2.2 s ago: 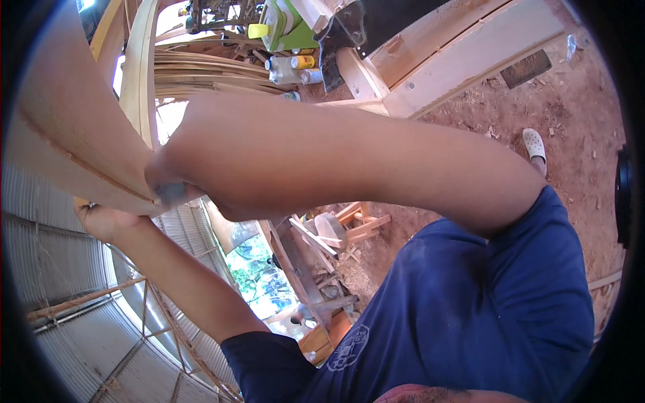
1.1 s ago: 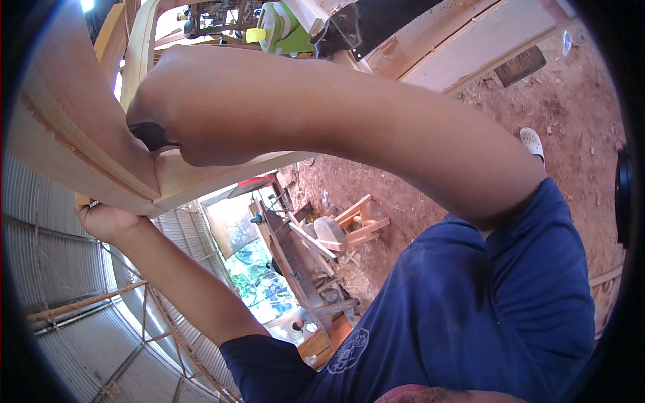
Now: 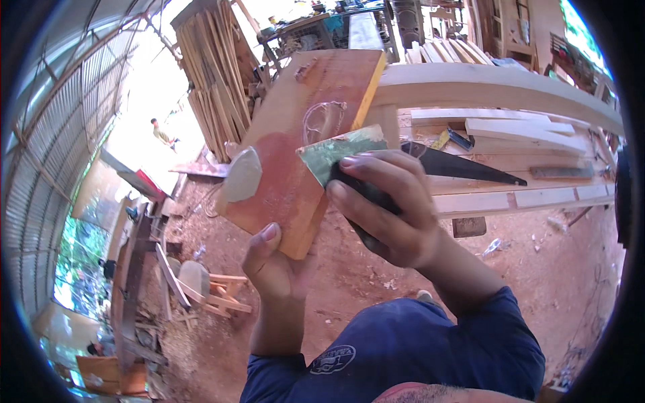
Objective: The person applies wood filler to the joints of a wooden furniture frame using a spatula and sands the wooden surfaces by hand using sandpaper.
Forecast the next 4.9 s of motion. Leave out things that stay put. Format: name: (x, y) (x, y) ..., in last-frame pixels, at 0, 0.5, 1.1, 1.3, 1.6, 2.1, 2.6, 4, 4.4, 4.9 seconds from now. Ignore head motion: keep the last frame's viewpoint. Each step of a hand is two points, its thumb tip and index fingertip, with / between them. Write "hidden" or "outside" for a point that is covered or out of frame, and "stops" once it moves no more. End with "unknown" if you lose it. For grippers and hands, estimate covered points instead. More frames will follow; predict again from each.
wooden palette board with filler: (297, 151) (252, 223) (243, 242) (262, 256) (272, 249) (194, 133) outside hidden hidden hidden
black flat putty scraper: (348, 166) (301, 229) (329, 214) (294, 205) (318, 228) (431, 209) (413, 117) (403, 130) (438, 135) (431, 94)
left hand: (263, 230)/(266, 185) (248, 284)/(249, 247) (237, 315)/(239, 274) (254, 318)/(259, 277) (252, 311)/(258, 278) (169, 223)/(187, 170) outside outside outside outside
right hand: (358, 212)/(342, 189) (317, 254)/(287, 243) (329, 203)/(324, 189) (291, 189)/(298, 183) (312, 219)/(319, 211) (429, 215)/(440, 200) (418, 119)/(418, 110) (411, 133)/(408, 124) (442, 143)/(434, 134) (418, 119)/(410, 110)

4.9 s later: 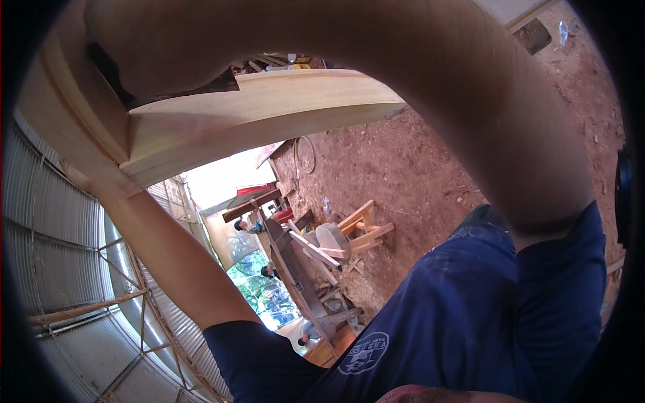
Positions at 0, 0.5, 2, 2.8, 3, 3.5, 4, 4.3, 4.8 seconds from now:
wooden palette board with filler: hidden hidden (162, 229) (225, 217) (223, 218) (217, 206) (221, 200) (220, 201) (222, 196)
black flat putty scraper: (113, 76) (111, 73) (157, 319) (250, 292) (252, 283) (225, 241) (198, 80) (212, 57) (198, 68)
left hand: (64, 137)/(68, 118) (64, 133)/(69, 114) (215, 277)/(186, 243) (303, 272)/(268, 249) (298, 273)/(263, 248) (277, 277)/(261, 231) (272, 274)/(259, 227) (272, 276)/(257, 230) (272, 271)/(260, 226)
right hand: (149, 116)/(144, 114) (142, 117)/(135, 112) (172, 334)/(147, 312) (234, 292)/(243, 273) (236, 283)/(246, 264) (224, 248)/(214, 227) (169, 100)/(190, 47) (195, 74)/(203, 33) (169, 86)/(186, 34)

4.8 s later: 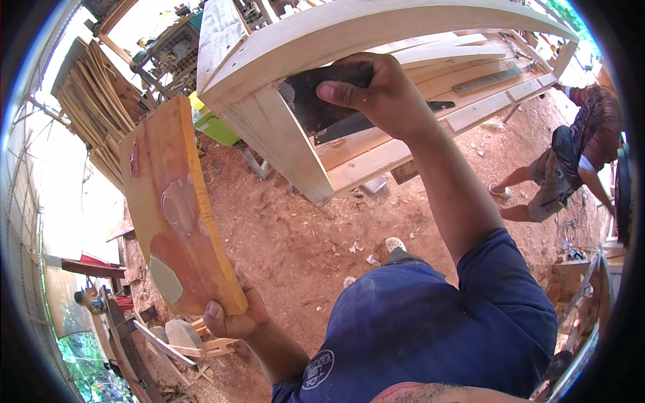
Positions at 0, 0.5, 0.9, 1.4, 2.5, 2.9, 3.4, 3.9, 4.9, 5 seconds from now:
wooden palette board with filler: (173, 207) (169, 207) (165, 207) (169, 201) (161, 210) (168, 213) (170, 211) (169, 204) (156, 220) (152, 217)
black flat putty scraper: (322, 96) (329, 104) (330, 108) (323, 104) (318, 94) (300, 87) (294, 77) (342, 93) (277, 96) (281, 99)
left hand: (212, 306)/(193, 260) (206, 307)/(187, 260) (199, 310)/(179, 260) (203, 303)/(183, 254) (196, 312)/(181, 263) (203, 307)/(189, 264) (201, 304)/(188, 259) (200, 303)/(182, 257) (178, 306)/(167, 265) (175, 304)/(165, 262)
right hand: (319, 89)/(319, 74) (329, 96)/(343, 90) (328, 101)/(333, 90) (315, 99)/(319, 84) (350, 103)/(343, 90) (344, 90)/(333, 79) (333, 83)/(321, 72) (345, 91)/(349, 81) (285, 141)/(278, 106) (291, 151)/(276, 119)

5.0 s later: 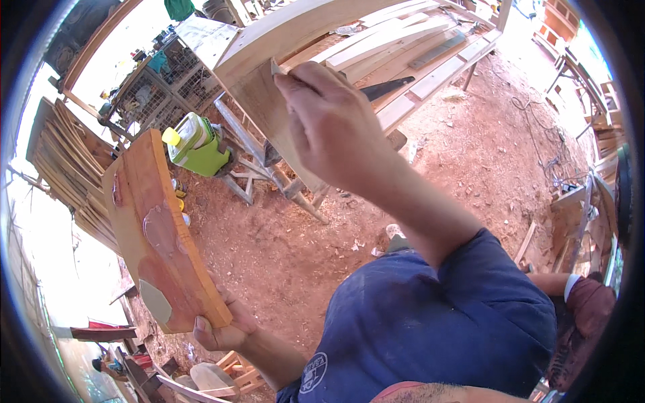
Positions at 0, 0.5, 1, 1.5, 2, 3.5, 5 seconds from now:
wooden palette board with filler: (157, 234) (160, 216) (163, 221) (161, 231) (159, 242) (174, 304) (214, 254)
black flat putty scraper: (279, 71) (307, 90) (284, 69) (318, 89) (319, 92) (309, 65) (213, 212)
left hand: (198, 321)/(178, 282) (196, 312)/(175, 272) (201, 310)/(180, 274) (208, 322)/(184, 285) (232, 345)/(189, 302) (294, 393)/(222, 362) (205, 265)/(208, 270)
right hand: (295, 113)/(277, 88) (316, 94)/(307, 66) (325, 102)/(301, 81) (331, 97)/(313, 80) (319, 86)/(306, 79) (308, 66)/(305, 60) (218, 215)/(214, 210)

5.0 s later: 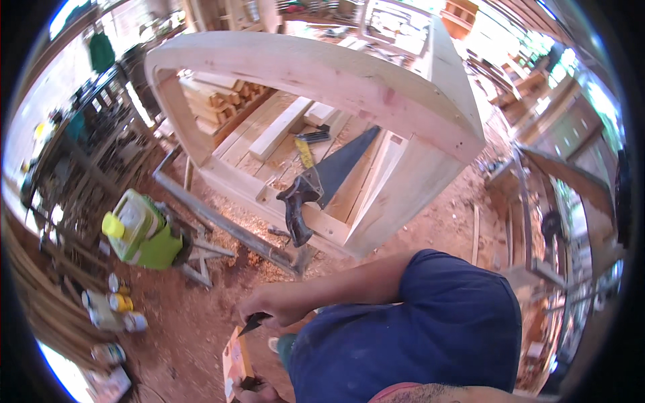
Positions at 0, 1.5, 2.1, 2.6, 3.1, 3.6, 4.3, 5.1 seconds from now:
wooden palette board with filler: (237, 363) (217, 283) (213, 293) (210, 299) (196, 298) (189, 299) (160, 276) (183, 248)
black flat putty scraper: (253, 322) (462, 173) (441, 222) (393, 230) (330, 291) (304, 313) (222, 260) (197, 220)
left hand: (234, 379)/(242, 383) (203, 288)/(211, 287) (200, 301)/(209, 297) (202, 308)/(208, 306) (191, 312)/(198, 309) (186, 313)/(190, 311) (163, 316)/(161, 294) (173, 267)/(175, 265)
right hand: (263, 323)/(254, 320) (467, 220)/(467, 168) (447, 211)/(441, 157) (399, 246)/(393, 208) (344, 304)/(343, 294) (303, 316)/(300, 307) (222, 261)/(217, 243) (199, 233)/(200, 218)

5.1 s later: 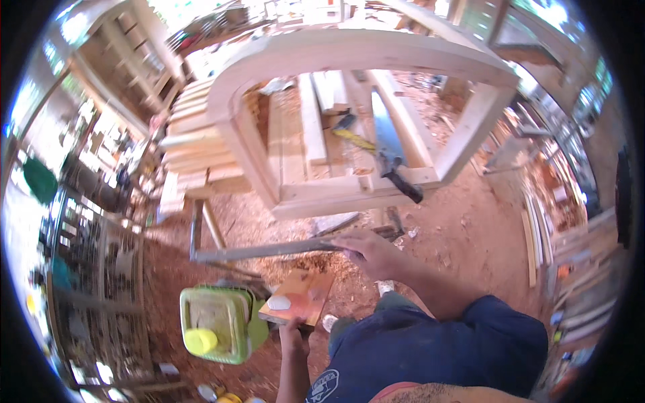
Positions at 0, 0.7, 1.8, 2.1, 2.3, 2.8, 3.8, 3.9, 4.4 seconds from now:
wooden palette board with filler: (298, 296) (404, 273) (484, 173) (492, 129) (483, 116) (460, 67) (413, 35) (410, 32) (382, 16)
black flat putty scraper: (335, 245) (478, 261) (527, 197) (512, 139) (500, 125) (485, 99) (426, 42) (424, 40) (416, 33)
left hand: (304, 320)/(303, 316) (402, 277)/(404, 277) (483, 179)/(481, 180) (497, 141)/(494, 141) (489, 127)/(486, 127) (461, 71)/(459, 75) (411, 33)/(411, 39) (406, 30)/(406, 35) (383, 19)/(383, 19)
right hand: (347, 253)/(335, 241) (480, 264)/(474, 254) (529, 199)/(527, 194) (516, 148)/(515, 137) (504, 134)/(501, 124) (486, 97)/(485, 98) (426, 39)/(428, 44) (424, 37)/(426, 42) (416, 31)/(418, 33)

